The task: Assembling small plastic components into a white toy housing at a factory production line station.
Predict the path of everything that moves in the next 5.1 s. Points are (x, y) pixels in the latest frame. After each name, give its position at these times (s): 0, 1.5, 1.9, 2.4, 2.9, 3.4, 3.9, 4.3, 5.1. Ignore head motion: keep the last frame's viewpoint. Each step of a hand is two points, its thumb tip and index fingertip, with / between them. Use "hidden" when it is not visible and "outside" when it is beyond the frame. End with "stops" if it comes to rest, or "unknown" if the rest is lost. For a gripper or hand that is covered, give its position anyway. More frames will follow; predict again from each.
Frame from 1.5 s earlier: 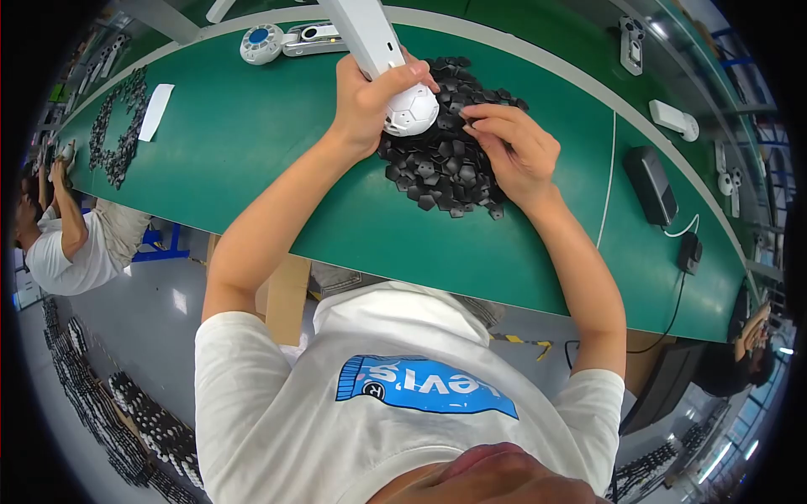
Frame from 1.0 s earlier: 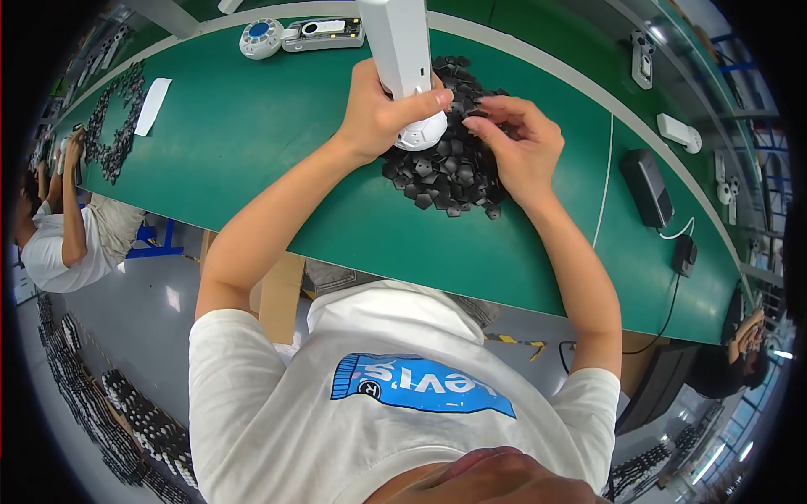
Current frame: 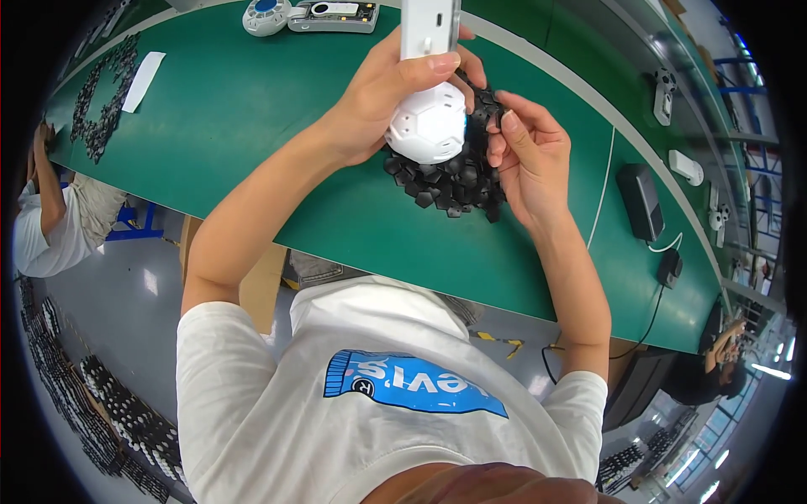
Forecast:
white soccer-ball handheld fan: (429, 63) (479, 112) (494, 124) (366, 35) (378, 36) (399, 49) (402, 48) (401, 44) (461, 112)
black plastic pentagon piece: hidden hidden hidden (526, 151) (526, 151) (526, 151) (528, 149) (547, 147) (504, 182)
left hand: (462, 76)/(473, 36) (490, 200)/(497, 110) (508, 197)/(508, 102) (361, 15)/(402, 8) (382, 9)/(424, 17) (441, 52)/(431, 36) (441, 58)/(431, 26) (437, 51)/(429, 31) (500, 144)/(490, 99)
right hand: (509, 118)/(500, 98) (464, 158)/(445, 140) (466, 162)/(456, 154) (570, 127)/(559, 108) (528, 169)/(529, 143) (523, 166)/(527, 141) (526, 157)/(530, 148) (549, 151)/(553, 146) (495, 194)/(505, 190)

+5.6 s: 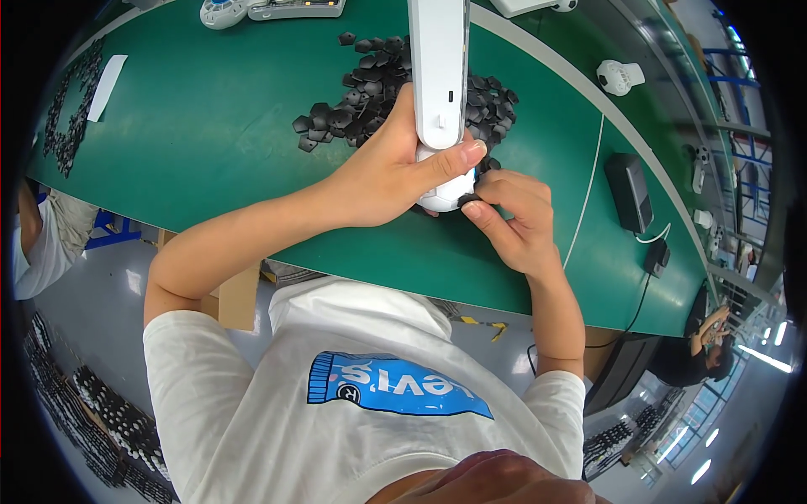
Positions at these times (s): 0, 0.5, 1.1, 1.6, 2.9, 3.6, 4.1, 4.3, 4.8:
white soccer-ball handheld fan: (440, 120) (452, 128) (464, 135) (455, 149) (437, 91) (451, 108) (453, 104) (464, 108) (437, 106)
black plastic pentagon piece: hidden hidden hidden (470, 190) (462, 116) (472, 144) (476, 149) (483, 154) (464, 145)
black plastic pentagon piece: (468, 199) (464, 206) (462, 214) (467, 235) (475, 170) (479, 180) hidden hidden hidden
left hand: (477, 156)/(459, 109) (485, 162)/(462, 120) (489, 174)/(467, 119) (473, 267)/(480, 129) (464, 191)/(470, 70) (474, 200)/(451, 90) (482, 210)/(459, 97) (477, 213)/(456, 101) (472, 203)/(444, 105)
right hand: (462, 207)/(475, 205) (453, 217)/(476, 212) (457, 229)/(478, 213) (449, 246)/(481, 152) (495, 177)/(495, 154) (474, 185)/(489, 168) (480, 186)/(494, 172) (477, 191)/(494, 178) (460, 191)/(472, 187)

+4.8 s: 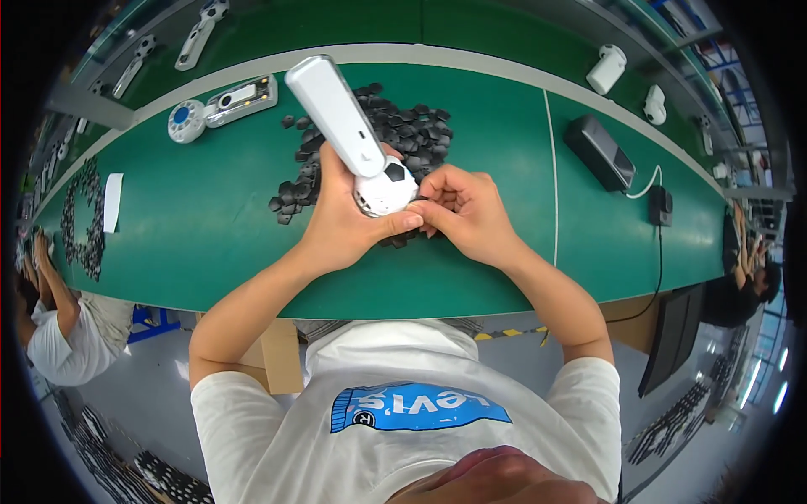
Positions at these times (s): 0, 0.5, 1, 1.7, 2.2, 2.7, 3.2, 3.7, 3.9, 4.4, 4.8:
white soccer-ball handheld fan: (359, 149) (372, 148) (392, 166) (402, 187) (364, 154) (309, 122) (320, 134) (317, 160) (325, 148) (274, 118) (227, 295)
black plastic pentagon piece: (395, 171) (398, 171) (413, 186) (412, 219) (390, 168) hidden hidden hidden hidden hidden hidden
black plastic pentagon piece: hidden (423, 213) (423, 224) (414, 244) hidden hidden hidden hidden hidden hidden hidden
left hand: (418, 218)/(368, 145) (413, 228)/(378, 117) (420, 246)/(399, 144) (420, 254)/(397, 146) (419, 209)/(372, 122) (298, 106)/(315, 88) (290, 108)/(323, 83) (290, 134)/(319, 96) (305, 125)/(323, 89) (300, 131)/(258, 51) (277, 321)/(231, 240)
right hand: (415, 211)/(425, 203) (430, 219)/(438, 212) (430, 221)/(441, 218) (418, 245)/(430, 225) (416, 216)/(427, 210) outside unknown

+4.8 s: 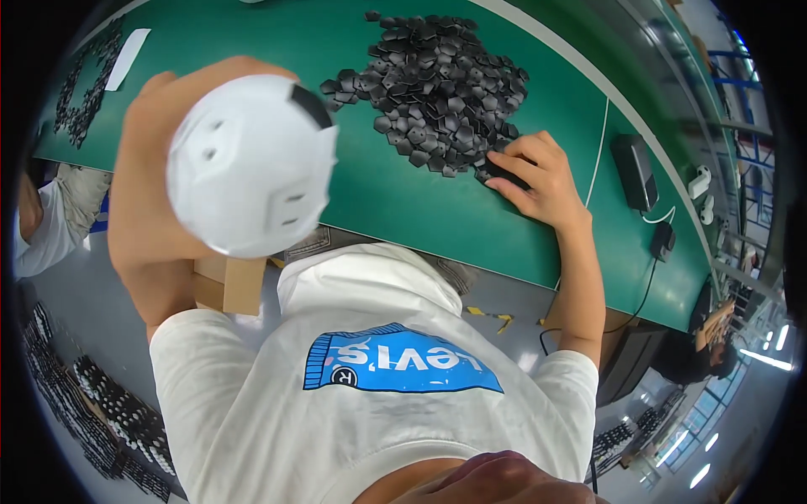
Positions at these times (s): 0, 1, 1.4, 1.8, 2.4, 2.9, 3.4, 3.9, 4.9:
white soccer-ball handheld fan: (250, 164) (414, 114) (384, 100) (418, 154) (447, 150) (462, 154) (442, 167) (436, 169) hidden
black plastic pentagon piece: (488, 174) (518, 134) (516, 135) (507, 166) (502, 162) (509, 163) (489, 154) hidden hidden
left hand: (302, 219)/(289, 95) (452, 90)/(456, 67) (358, 91)/(433, 37) (414, 231)/(461, 103) (467, 216)/(487, 104) (485, 216)/(503, 111) (482, 209)/(505, 110) (479, 215)/(501, 119) (498, 234)/(517, 211)
right hand: (498, 184)/(496, 155) (524, 138)/(531, 137) (527, 137)/(532, 130) (517, 165)/(521, 156) (505, 166)/(518, 146) (511, 163)/(505, 112) (485, 145)/(435, 116) (481, 151)/(409, 97) (435, 170)/(408, 136)

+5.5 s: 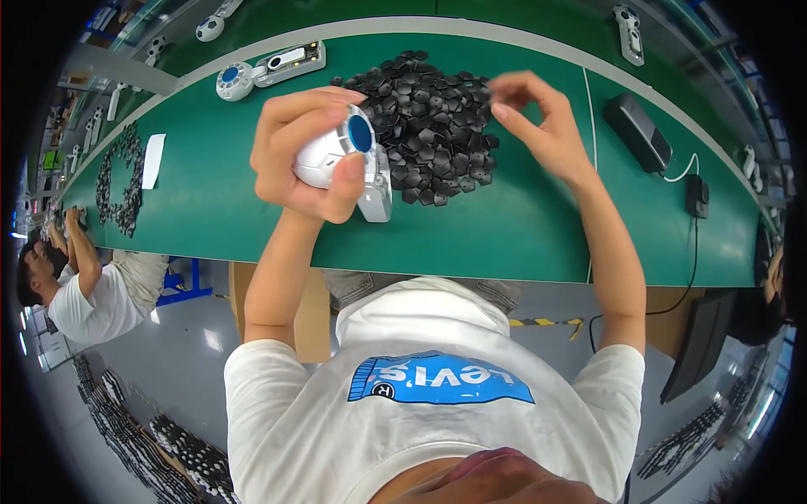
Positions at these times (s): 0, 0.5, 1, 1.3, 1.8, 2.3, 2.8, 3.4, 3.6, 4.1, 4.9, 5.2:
white soccer-ball handheld fan: (347, 157) (359, 129) (262, 148) (189, 196) (157, 188) (169, 178) (186, 175) (176, 178) (168, 184) (92, 220) hidden hidden
black plastic pentagon piece: hidden hidden (346, 104) (356, 106) (359, 106) (370, 102) (373, 104) (383, 104) (395, 122) (396, 127) (395, 139) (400, 151)
black plastic pentagon piece: hidden (475, 169) (468, 138) (394, 144) (383, 154) (396, 152) (403, 151) (409, 152) (408, 158) (406, 177) (411, 179) (417, 196)
left hand: (363, 151)/(337, 105) (356, 161)/(301, 102) (377, 175)/(337, 102) (390, 180)/(352, 105) (391, 172)/(358, 107) (397, 172)/(372, 107) (384, 153)/(372, 110) (394, 150)/(382, 116) (409, 169)/(400, 133) (404, 190)/(394, 138) (438, 215)/(388, 144) (444, 230)/(382, 160)
right hand: (507, 106)/(498, 81) (488, 174)/(487, 159) (470, 146)/(476, 142) (400, 148)/(420, 143) (387, 162)/(416, 149) (400, 170)/(417, 142) (400, 175)/(417, 136) (409, 174)/(417, 115) (389, 182)/(393, 73) (386, 216)/(377, 105) (378, 207)/(375, 123) (398, 220)/(372, 124)

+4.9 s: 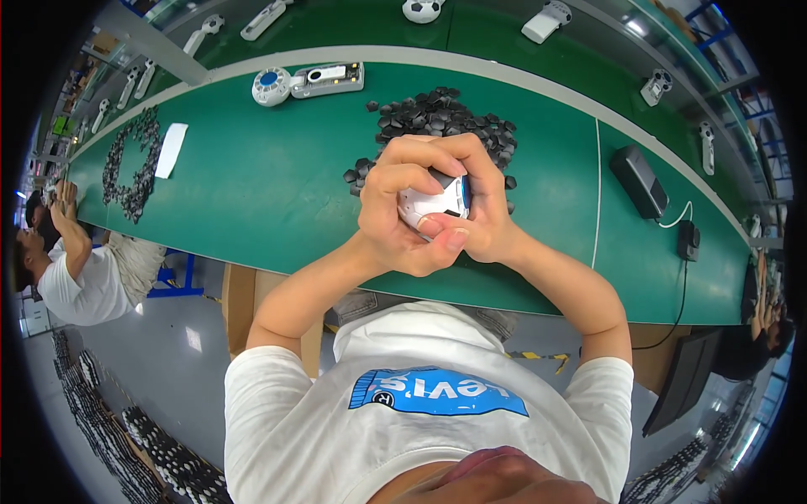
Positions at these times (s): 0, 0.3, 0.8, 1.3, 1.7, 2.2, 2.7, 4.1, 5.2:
white soccer-ball handheld fan: (435, 204) (663, 317) (659, 203) (571, 76) (533, 22) stops
white soccer-ball handheld fan: (306, 82) (306, 82) (306, 82) (306, 82) (306, 82) (306, 82) (306, 82) (322, 78) (368, 124)
black plastic pentagon piece: (441, 178) (446, 188) (566, 99) hidden hidden hidden hidden hidden hidden
black plastic pentagon piece: (451, 214) (454, 230) (554, 147) hidden hidden hidden hidden hidden hidden
black plastic pentagon piece: hidden hidden hidden hidden hidden hidden hidden (497, 111) (431, 176)
left hand: (469, 247)/(437, 181) (472, 261)/(435, 195) (479, 231)/(461, 146) (429, 108)/(433, 78) (419, 120)/(420, 106) (422, 110)/(421, 104) (427, 115)/(425, 103) (335, 94)/(314, 77) (413, 133)/(424, 102)
right hand: (418, 234)/(424, 159) (432, 248)/(423, 161) (544, 164)/(540, 65) (576, 75)/(562, 66) (485, 125)/(483, 97) (474, 139)/(468, 124) (479, 140)/(477, 131) (497, 106)/(501, 102) (436, 180)/(445, 174)

